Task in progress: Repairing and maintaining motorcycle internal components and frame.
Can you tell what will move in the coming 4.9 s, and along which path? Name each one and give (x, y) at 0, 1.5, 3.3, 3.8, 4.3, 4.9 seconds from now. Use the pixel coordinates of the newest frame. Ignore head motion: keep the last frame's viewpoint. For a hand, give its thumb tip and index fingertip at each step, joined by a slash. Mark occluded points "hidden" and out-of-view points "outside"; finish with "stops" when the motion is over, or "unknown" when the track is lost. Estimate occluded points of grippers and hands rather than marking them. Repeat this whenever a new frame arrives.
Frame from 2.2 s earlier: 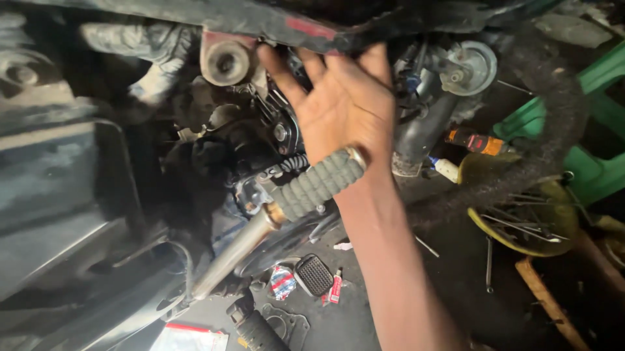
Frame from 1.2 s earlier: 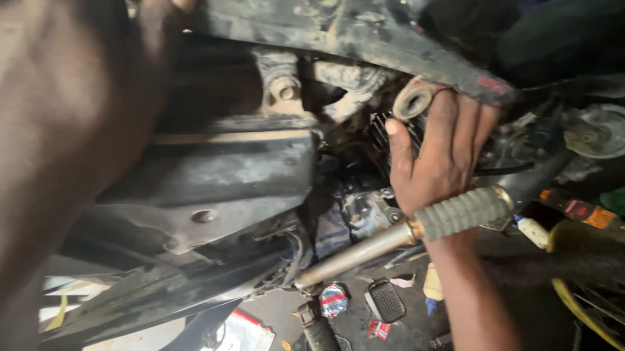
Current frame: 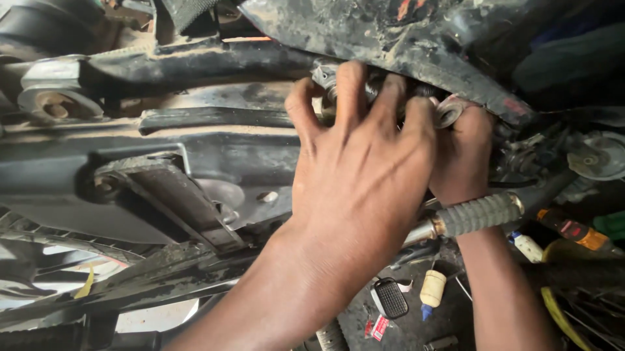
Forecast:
left hand: (386, 164)/(404, 111) (336, 109)/(341, 83) unknown
right hand: (419, 107)/(430, 131) (425, 95)/(438, 94) (489, 101)/(539, 97) (457, 110)/(458, 103) (417, 103)/(421, 80) (432, 107)/(429, 106)

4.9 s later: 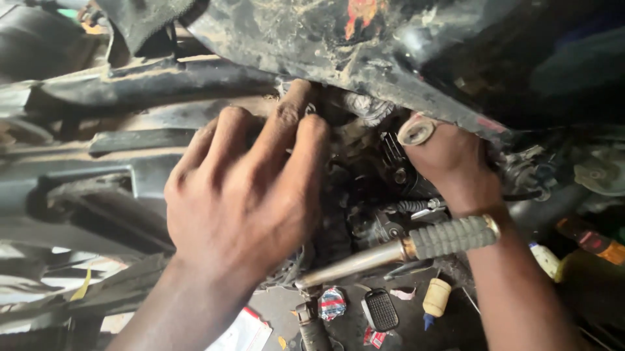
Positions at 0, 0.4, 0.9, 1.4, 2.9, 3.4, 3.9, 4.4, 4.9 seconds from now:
left hand: (297, 142)/(303, 121) (314, 154)/(309, 120) (379, 164)/(391, 101) (361, 144)/(384, 99) (405, 153)/(425, 114) (378, 197)/(394, 137) (349, 211)/(353, 159) (360, 208)/(351, 169) (368, 192)/(358, 158)
right hand: (417, 112)/(414, 110) (403, 104)/(398, 100) (404, 113)/(407, 116) (456, 139)/(482, 119) (416, 156)/(442, 124) (424, 103)/(447, 130) (458, 99)/(447, 88) (461, 108)/(456, 92) (474, 122)/(471, 123)

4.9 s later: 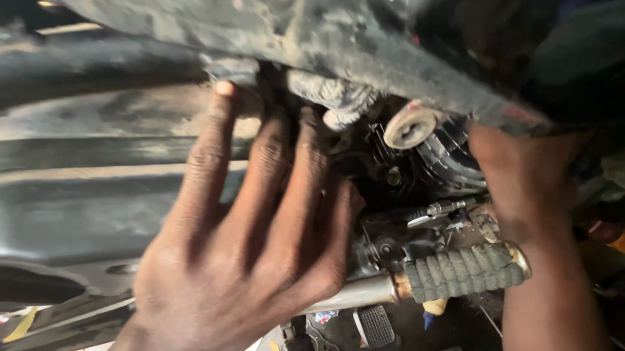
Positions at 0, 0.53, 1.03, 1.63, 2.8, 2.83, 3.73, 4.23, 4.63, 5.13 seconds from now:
left hand: (335, 216)/(321, 170) (320, 175)/(297, 172) (329, 188)/(323, 166) (347, 179)/(318, 150) (410, 167)/(389, 20) (404, 163)/(379, 21) (403, 151)/(375, 73) (418, 152)/(391, 105) (414, 148)/(382, 109) (401, 160)/(370, 44)
right hand: (475, 112)/(471, 113) (496, 105)/(499, 87) (504, 86)/(512, 89) (434, 90)/(448, 111) (425, 109)/(443, 52) (429, 111)/(444, 59) (493, 141)/(494, 118) (522, 125)/(521, 102) (516, 76)/(513, 57) (458, 101)/(458, 66)

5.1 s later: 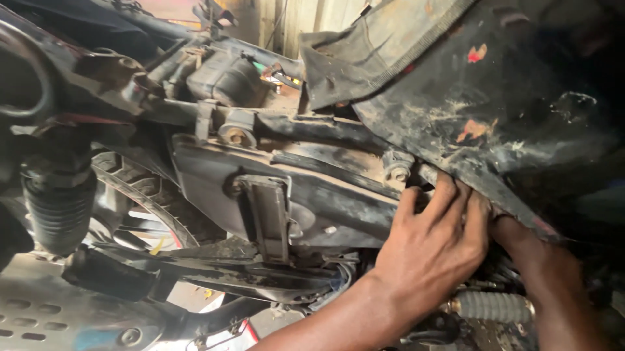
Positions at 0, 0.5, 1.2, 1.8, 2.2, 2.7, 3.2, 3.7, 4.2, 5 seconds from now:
left hand: (469, 230)/(469, 185) (465, 240)/(468, 195) (459, 255)/(475, 210) (449, 251)/(467, 186) (433, 237)/(465, 192) (428, 233)/(473, 192) (426, 236)/(461, 193) (431, 239)/(453, 209) (436, 236)/(452, 211) (429, 235)/(466, 218)
right hand: (496, 216)/(501, 195) (480, 203)/(478, 189) (463, 206)/(469, 189) (462, 213)/(461, 203) (466, 205)/(465, 196) (478, 209)/(477, 194) (495, 214)/(486, 195) (470, 232)/(470, 222) (479, 235)/(475, 224) (493, 254)/(487, 232)

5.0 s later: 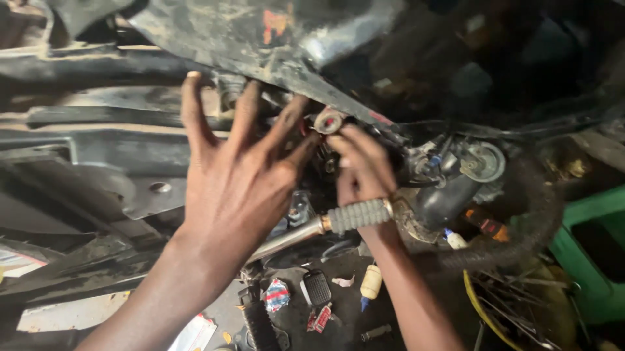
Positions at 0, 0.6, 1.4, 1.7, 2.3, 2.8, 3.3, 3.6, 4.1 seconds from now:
red electrical wire: (329, 124) (356, 148) (346, 155) (350, 148) (362, 143) (357, 151) (359, 151) (355, 144) (334, 133)
left hand: (280, 156)/(312, 128) (282, 168)/(304, 138) (279, 166)/(306, 122) (274, 159)/(291, 128) (282, 165)/(293, 114) (284, 164)/(293, 114) (284, 159)/(294, 120) (292, 179)/(305, 145) (313, 209)/(312, 161)
right hand: (351, 157)/(339, 137) (336, 148)/(332, 147) (388, 146)/(381, 142) (405, 150)/(403, 145) (428, 155)/(423, 146) (427, 168)/(423, 148) (434, 163)/(432, 144) (438, 159)/(439, 144) (343, 191)/(344, 203)

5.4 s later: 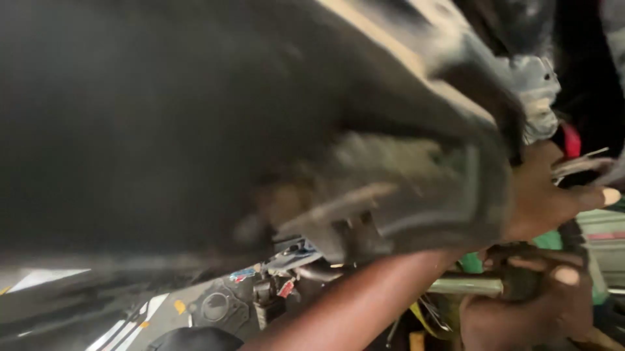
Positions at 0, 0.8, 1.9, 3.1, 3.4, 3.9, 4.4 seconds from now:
red electrical wire: (571, 142) (553, 148) (527, 156) (513, 216) (541, 237) outside (608, 280)
left hand: (504, 205)/(495, 172) (603, 200)/(579, 178) (558, 192)/(551, 193) (406, 228)/(388, 212) (394, 225)/(381, 222) (387, 227)/(368, 207) (408, 239)/(385, 216)
right hand: (499, 256)/(515, 273) (515, 221)/(524, 242) (619, 268)/(576, 255) outside outside outside outside/(608, 183)

